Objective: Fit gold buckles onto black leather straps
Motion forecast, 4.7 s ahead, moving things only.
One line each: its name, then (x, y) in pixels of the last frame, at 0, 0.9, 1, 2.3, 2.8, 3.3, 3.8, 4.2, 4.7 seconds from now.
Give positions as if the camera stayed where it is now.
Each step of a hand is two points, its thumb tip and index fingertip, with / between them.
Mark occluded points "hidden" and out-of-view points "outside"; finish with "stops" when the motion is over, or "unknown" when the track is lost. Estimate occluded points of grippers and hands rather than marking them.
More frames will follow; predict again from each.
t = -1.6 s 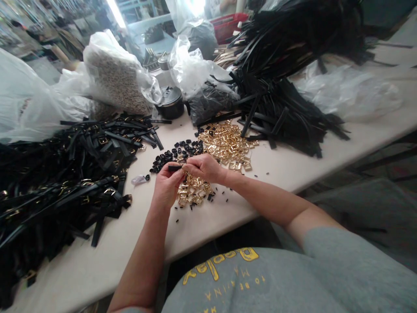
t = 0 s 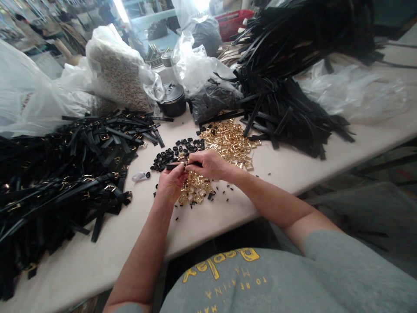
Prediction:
black leather strap: (186, 164) (179, 165) (179, 165) (185, 162) (191, 165) (188, 170) (192, 171) (194, 172) (183, 162)
gold buckle: (184, 163) (184, 164) (186, 165) (187, 161) (189, 163) (189, 164) (192, 166) (194, 170) (184, 161)
left hand: (184, 163)/(179, 165) (183, 166)/(178, 165) (185, 166)/(180, 165) (185, 168)/(183, 162) (188, 169)/(189, 163) (192, 175)/(188, 167) (193, 176)/(191, 174) (193, 175)/(193, 175) (184, 165)/(182, 167)
right hand: (187, 168)/(193, 169) (188, 169)/(191, 173) (188, 169)/(193, 172) (189, 165)/(197, 169) (190, 168)/(198, 172) (189, 168)/(203, 169) (194, 168)/(206, 168) (196, 167)/(207, 169) (190, 161)/(195, 162)

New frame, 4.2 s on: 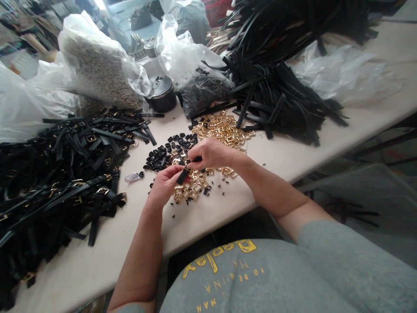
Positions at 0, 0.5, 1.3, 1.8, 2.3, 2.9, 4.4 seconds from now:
black leather strap: (187, 169) (175, 159) (172, 137) (172, 141) (170, 146) (169, 148) (178, 166)
gold buckle: (186, 166) (175, 158) (179, 150) (182, 150) (180, 155) (177, 157) (181, 162)
black keeper loop: hidden hidden hidden hidden (158, 177) (157, 163) (176, 165)
left hand: (186, 171)/(187, 171) (176, 162)/(175, 164) (141, 163)/(142, 163) (156, 183)/(157, 180) (156, 182)/(160, 176) (159, 165)/(157, 166) (177, 167)/(174, 165)
right hand: (189, 164)/(200, 164) (182, 158)/(188, 158) (177, 152)/(178, 155) (177, 150)/(181, 155) (176, 157)/(182, 160) (176, 160)/(182, 164) (182, 169)/(188, 173)

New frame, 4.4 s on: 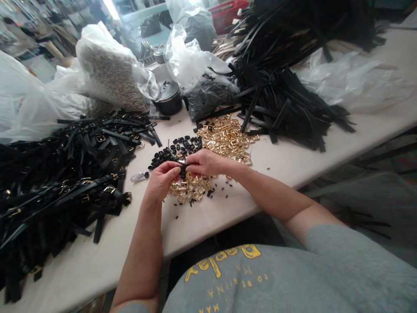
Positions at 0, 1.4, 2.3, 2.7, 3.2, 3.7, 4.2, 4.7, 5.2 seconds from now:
black leather strap: (183, 167) (166, 157) (136, 158) hidden hidden hidden hidden hidden hidden
black keeper loop: (181, 166) (174, 161) hidden hidden hidden hidden hidden hidden hidden
black leather strap: hidden hidden hidden hidden hidden (252, 111) (180, 156) (185, 161) (188, 161)
left hand: (182, 168)/(179, 167) (177, 159)/(175, 162) (148, 155)/(152, 155) unknown
right hand: (187, 170)/(192, 174) (186, 162)/(189, 167) (188, 153)/(188, 152) (195, 142)/(194, 145) (217, 123)/(217, 126) (247, 117)/(256, 107) (198, 149)/(195, 150) (184, 164)/(182, 160) (186, 162)/(186, 162)

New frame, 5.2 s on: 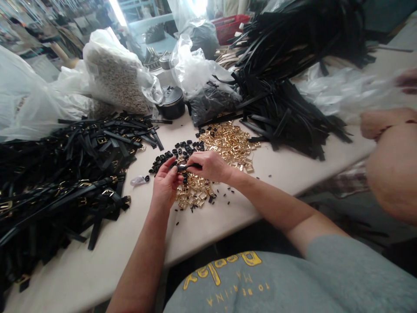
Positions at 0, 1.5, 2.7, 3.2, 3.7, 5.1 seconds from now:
black leather strap: (190, 166) (187, 164) (188, 163) (186, 168) (189, 167) (201, 156)
black keeper loop: hidden (168, 168) (170, 167) (171, 171) (177, 170) hidden
left hand: (179, 167)/(175, 159) (162, 165)/(162, 167) (169, 170)/(164, 166) (173, 169)/(168, 169) (177, 171)/(173, 170) (181, 183)/(181, 177)
right hand: (188, 167)/(189, 167) (187, 163)/(190, 166) (181, 165)/(185, 167) (177, 171)/(181, 172) (178, 168)/(176, 163) (188, 155)/(191, 157)

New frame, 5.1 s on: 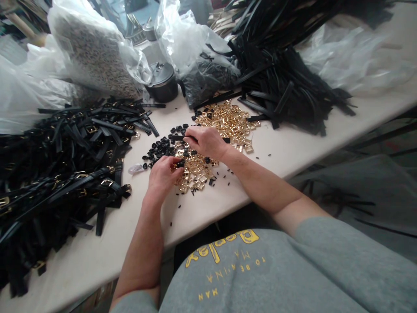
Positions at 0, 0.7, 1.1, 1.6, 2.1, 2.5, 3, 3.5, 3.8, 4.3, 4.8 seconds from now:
black leather strap: (199, 139) (200, 140) (195, 139) (176, 157) (175, 151) (176, 150) (184, 148) (183, 155) (178, 152) (172, 155) (172, 152)
gold buckle: hidden (191, 164) (174, 153) (162, 152) (164, 149) (165, 150) (174, 149) (172, 154) (163, 153) (174, 152) (174, 150)
left hand: (180, 168)/(180, 162) (195, 167)/(195, 166) (174, 154)/(172, 154) (163, 151)/(159, 152) (163, 152)/(161, 148) (168, 153)/(159, 148) (172, 154)/(168, 155) (172, 155)/(168, 155) (162, 154)/(158, 155) (172, 156)/(170, 155) (172, 154)/(164, 154)
right hand: (185, 138)/(188, 140) (185, 138)/(188, 141) (185, 140)/(188, 143) (173, 156)/(181, 159) (178, 151)/(182, 156) (178, 150)/(184, 156) (175, 149)/(180, 156) (177, 157)/(178, 159) (183, 155)/(183, 158) (180, 156)/(181, 160) (176, 156)/(180, 157)

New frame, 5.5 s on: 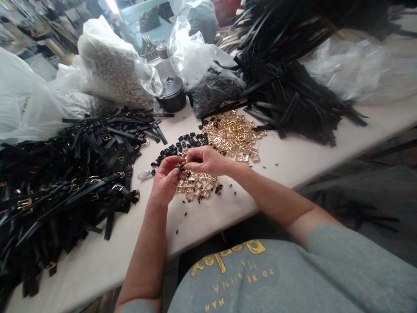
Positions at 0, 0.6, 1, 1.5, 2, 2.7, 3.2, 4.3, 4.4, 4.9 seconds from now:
black leather strap: (186, 165) (193, 170) (190, 170) (188, 171) (181, 165) (181, 164) (185, 163) (182, 145) (178, 143) (172, 136)
gold buckle: (183, 163) (187, 164) (186, 167) (188, 166) (186, 162) (181, 163) (182, 163) (180, 161) (182, 160) (187, 153)
left hand: (180, 170)/(178, 161) (188, 174)/(184, 169) (186, 174)/(185, 171) (183, 176)/(187, 168) (184, 170)/(180, 161) (181, 166)/(179, 163) (179, 165)/(179, 161) (183, 164)/(179, 163) (186, 163)/(183, 163) (155, 172)/(156, 170)
right hand: (184, 167)/(192, 168) (190, 171)/(196, 171) (190, 173)/(195, 175) (191, 173)/(194, 173) (189, 164)/(192, 165) (182, 169)/(185, 166) (185, 169)/(186, 166) (178, 165)/(177, 163) (178, 163)/(177, 162) (182, 154)/(186, 157)

